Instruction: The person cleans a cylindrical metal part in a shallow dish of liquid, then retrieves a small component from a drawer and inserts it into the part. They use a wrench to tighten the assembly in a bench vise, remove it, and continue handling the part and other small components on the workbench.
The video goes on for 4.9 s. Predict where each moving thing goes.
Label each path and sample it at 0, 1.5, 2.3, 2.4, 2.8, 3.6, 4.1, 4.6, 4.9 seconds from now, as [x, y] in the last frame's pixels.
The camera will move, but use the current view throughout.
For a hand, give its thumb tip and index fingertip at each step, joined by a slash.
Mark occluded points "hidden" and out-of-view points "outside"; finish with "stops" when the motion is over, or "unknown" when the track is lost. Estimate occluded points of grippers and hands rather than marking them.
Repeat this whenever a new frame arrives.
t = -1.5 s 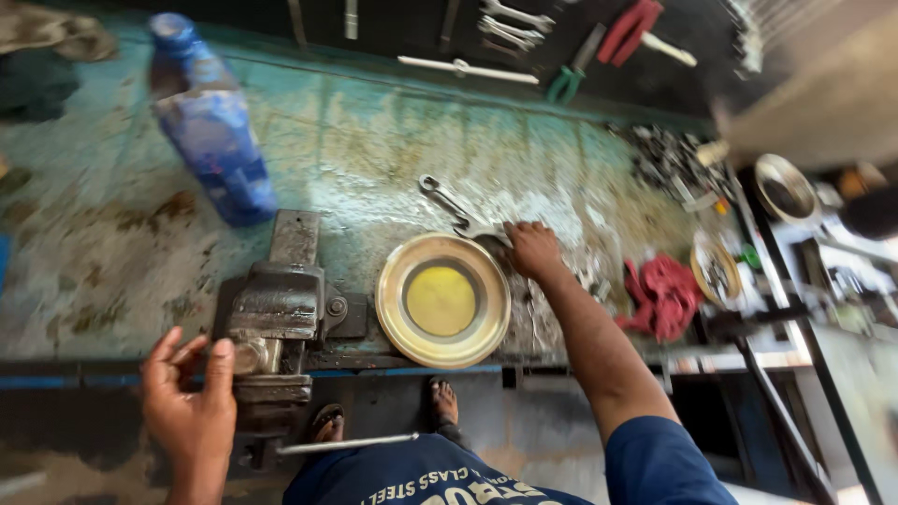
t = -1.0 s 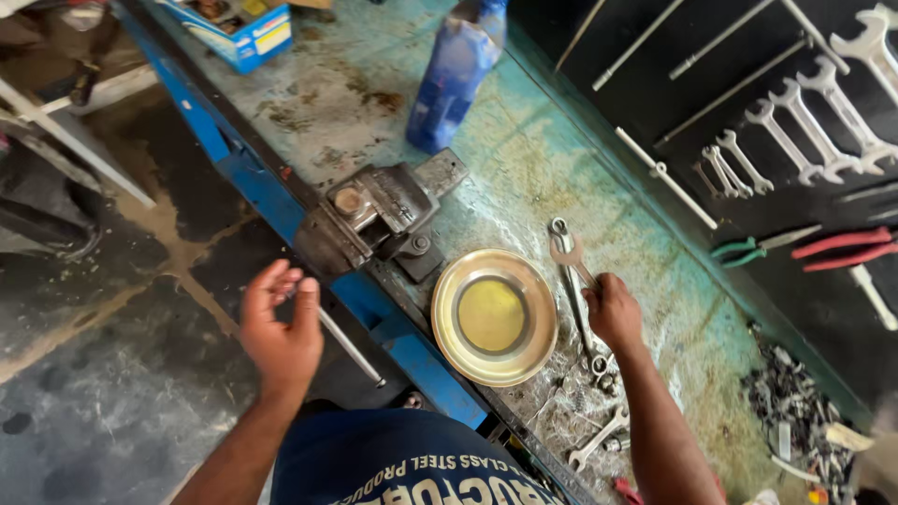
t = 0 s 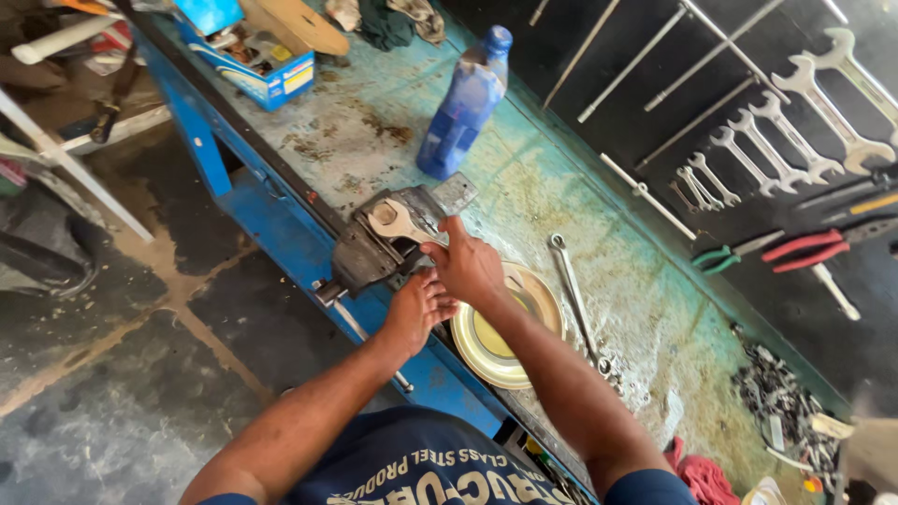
large open-end wrench: [441, 244] [439, 250] [439, 251] [438, 252] [437, 250] [438, 252] [439, 250] [434, 255] [428, 260]
long ring spanner: [578, 303] [590, 267] [562, 315] [565, 326] [570, 335] [562, 313] [571, 315] [559, 334] [551, 358]
left hand: [436, 271]/[447, 266] [466, 263]/[480, 267] [471, 262]/[487, 268] [471, 262]/[487, 268] [469, 261]/[479, 265] [465, 259]/[475, 265] [475, 250]/[481, 269] [475, 258]/[477, 278] [475, 271]/[480, 280]
right hand: [425, 245]/[444, 231] [578, 271]/[593, 266] [565, 337]/[568, 325] [566, 344]/[566, 332] [565, 341]/[562, 331] [548, 317]/[552, 311] [583, 325]/[591, 324] [577, 349]/[595, 360] [572, 375]/[588, 396]

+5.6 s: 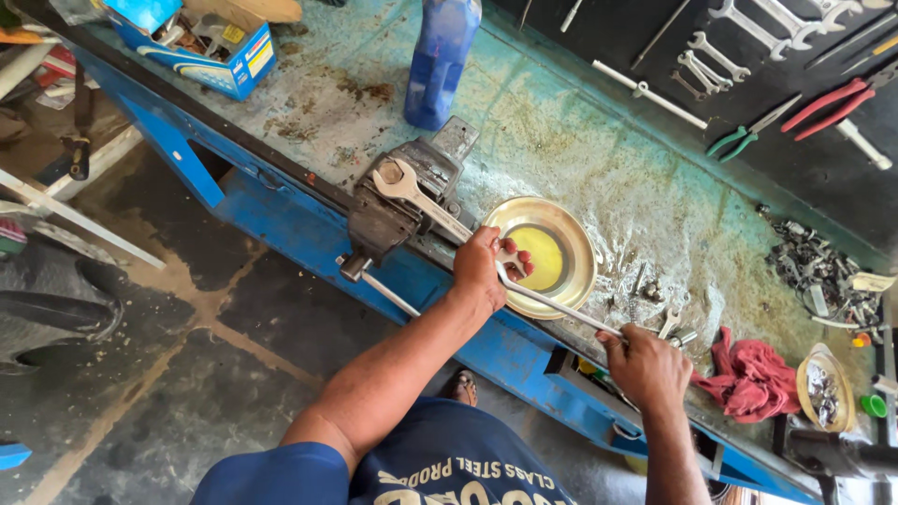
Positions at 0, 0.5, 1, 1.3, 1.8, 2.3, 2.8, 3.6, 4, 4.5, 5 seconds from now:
large open-end wrench: [446, 220] [442, 226] [459, 220] [578, 257] [653, 240] [640, 211] [632, 215] stops
long ring spanner: [578, 316] [573, 325] [574, 355] [605, 267] [651, 205] [630, 188] stops
steel vise handle rod: [390, 295] [390, 295] [390, 295] [390, 295] [390, 295] [390, 295] [390, 295] [396, 287] [407, 279] [379, 285] [361, 289]
left hand: [495, 228]/[496, 242] [486, 235]/[486, 255] [493, 238]/[491, 266] [566, 280]/[553, 282] [641, 306]/[651, 234] [376, 149]/[347, 145] [410, 167]/[406, 183] [411, 179]/[413, 187] [407, 177]/[406, 184] [411, 178]/[416, 190] [407, 184]/[412, 193]
right hand: [600, 336]/[622, 351] [594, 343]/[618, 354] [594, 354]/[607, 357] [585, 321]/[576, 311] [627, 240]/[615, 243] [615, 207]/[625, 217] [550, 265]/[545, 253] [400, 327]/[429, 316] [398, 333]/[433, 309] [270, 219]/[296, 206] [348, 308]/[363, 290]

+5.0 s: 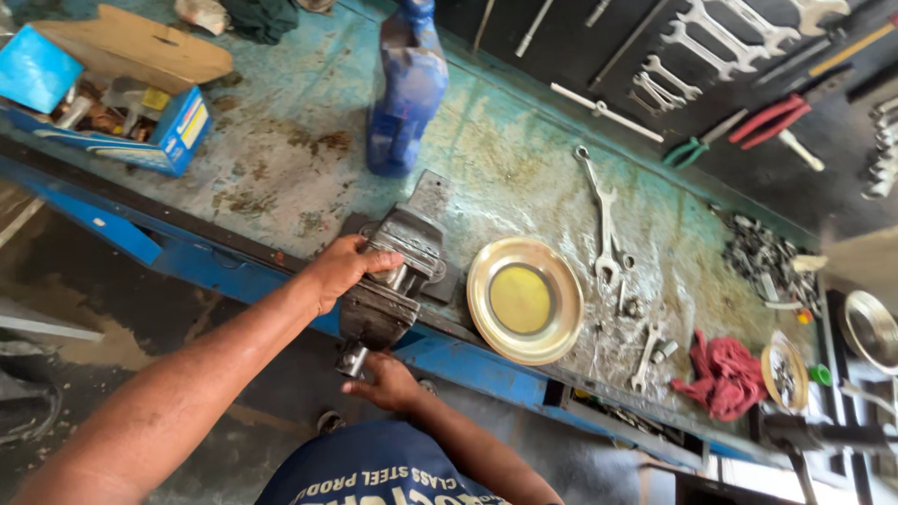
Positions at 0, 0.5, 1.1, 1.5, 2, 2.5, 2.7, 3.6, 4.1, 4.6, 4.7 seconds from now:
metal pump body with yellow label: [382, 268] [381, 277] [384, 292] [540, 306] [548, 289] [531, 294] [548, 296] [604, 271] [570, 279] [605, 267] [623, 262]
left hand: [396, 258]/[399, 261] [383, 258]/[386, 261] [338, 301]/[327, 260] [524, 322]/[505, 274] [532, 311]/[508, 253] [518, 317]/[501, 262] [532, 319]/[517, 261] [544, 287]/[605, 248] [541, 298]/[535, 239] [556, 276]/[573, 230] [566, 270]/[592, 223]
right hand: [347, 388]/[358, 362] [342, 400]/[356, 352] [550, 353]/[557, 331] [509, 251]/[509, 272] [535, 257]/[530, 258] [518, 250]/[516, 270] [529, 261]/[526, 274] [562, 274]/[551, 256] [536, 289]/[538, 259] [559, 279]/[561, 241] [572, 276]/[574, 232]

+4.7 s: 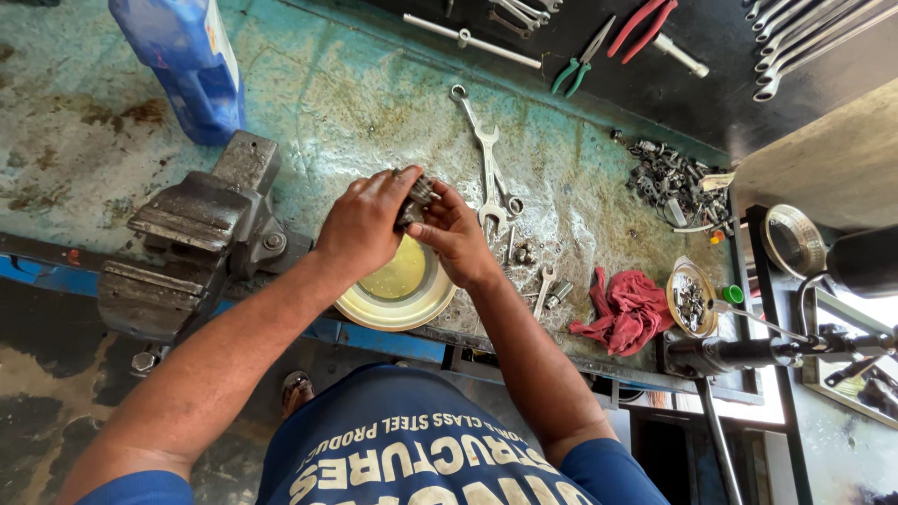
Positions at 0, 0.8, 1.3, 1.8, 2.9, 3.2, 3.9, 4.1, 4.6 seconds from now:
metal pump body with yellow label: [413, 202] [403, 232] [359, 178] [301, 212] [195, 242] [158, 231] [163, 237] [145, 230] [140, 250]
steel vise handle rod: [146, 363] [146, 363] [146, 363] [146, 363] [146, 363] [146, 363] [146, 363] [146, 363] [206, 384]
left hand: [406, 222]/[416, 163] [383, 231]/[425, 209] [386, 227]/[365, 138] [307, 239]/[288, 173] [193, 288]/[188, 185] [120, 247]/[168, 184] [131, 214]/[167, 220] [122, 214]/[155, 202] [122, 246]/[152, 210]
right hand: [412, 227]/[421, 178] [391, 252]/[403, 208] [426, 230]/[418, 215] [435, 274]/[429, 256] [401, 299]/[402, 279] [406, 299]/[398, 260] [269, 412]/[282, 385] [226, 385]/[238, 370] [223, 415]/[227, 405]

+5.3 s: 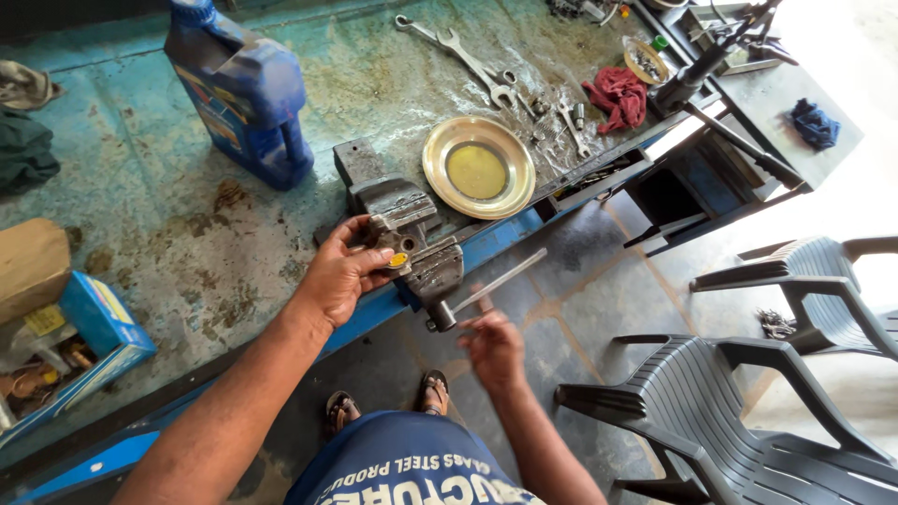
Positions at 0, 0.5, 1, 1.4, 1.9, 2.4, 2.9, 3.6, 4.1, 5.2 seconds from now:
metal pump body with yellow label: [393, 247] [397, 252] [397, 254] [396, 252] [397, 253] [396, 255] [401, 260] [412, 256] [416, 260] [421, 258]
steel vise handle rod: [491, 286] [435, 322] [417, 339] [452, 342] [497, 300] [438, 341] [450, 343] [421, 373] [499, 312] [451, 337]
left hand: [387, 253]/[375, 222] [390, 250]/[385, 226] [389, 251]/[388, 225] [388, 253]/[383, 223] [388, 256]/[382, 226] [386, 258]/[378, 228] [391, 266]/[382, 254] [402, 259]/[409, 245] [410, 260]/[415, 247] [416, 260]/[418, 246]
right hand: [473, 335]/[467, 343] [447, 355]/[455, 360] [438, 358]/[436, 363] [448, 362]/[443, 362] [474, 344]/[469, 349] [449, 363]/[452, 370] [458, 367]/[452, 374] [452, 386]/[465, 392] [503, 322]/[536, 286] [459, 384]/[444, 358]

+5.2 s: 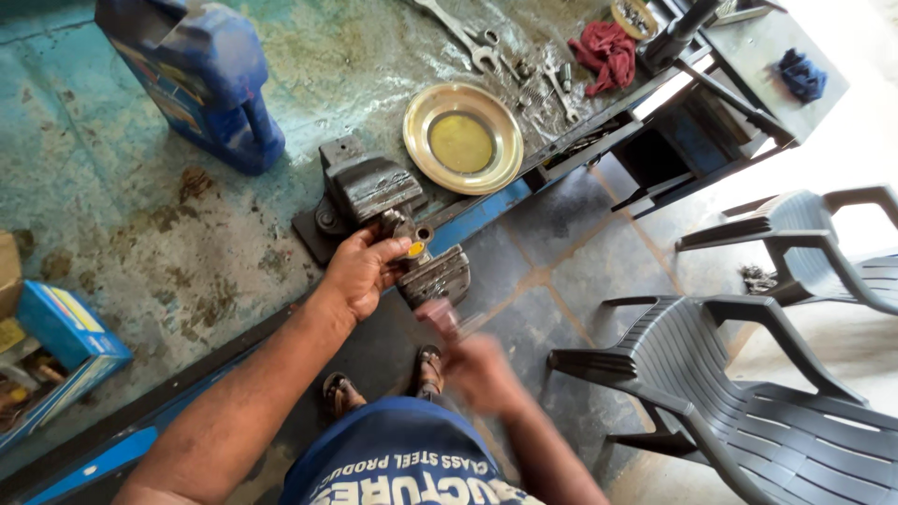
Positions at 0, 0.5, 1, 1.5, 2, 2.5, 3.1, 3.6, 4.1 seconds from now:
metal pump body with yellow label: [408, 240] [408, 239] [407, 236] [408, 232] [408, 233] [408, 233] [416, 213] stops
steel vise handle rod: [445, 321] [490, 306] [496, 292] [445, 322] [425, 328] [446, 312] stops
left hand: [403, 242]/[404, 227] [403, 239]/[406, 226] [401, 238]/[406, 227] [402, 235]/[408, 224] [404, 232]/[410, 220] [380, 248]/[379, 232] [341, 278]/[324, 279] [338, 278]/[325, 280] [353, 236]/[342, 243]
right hand: [455, 366]/[438, 341] [475, 350]/[462, 307] [511, 298]/[509, 274] [414, 310]/[421, 301] [381, 310]/[385, 333] [481, 297]/[481, 287] [549, 138]/[548, 131] [540, 88]/[538, 85] [542, 84]/[540, 78]

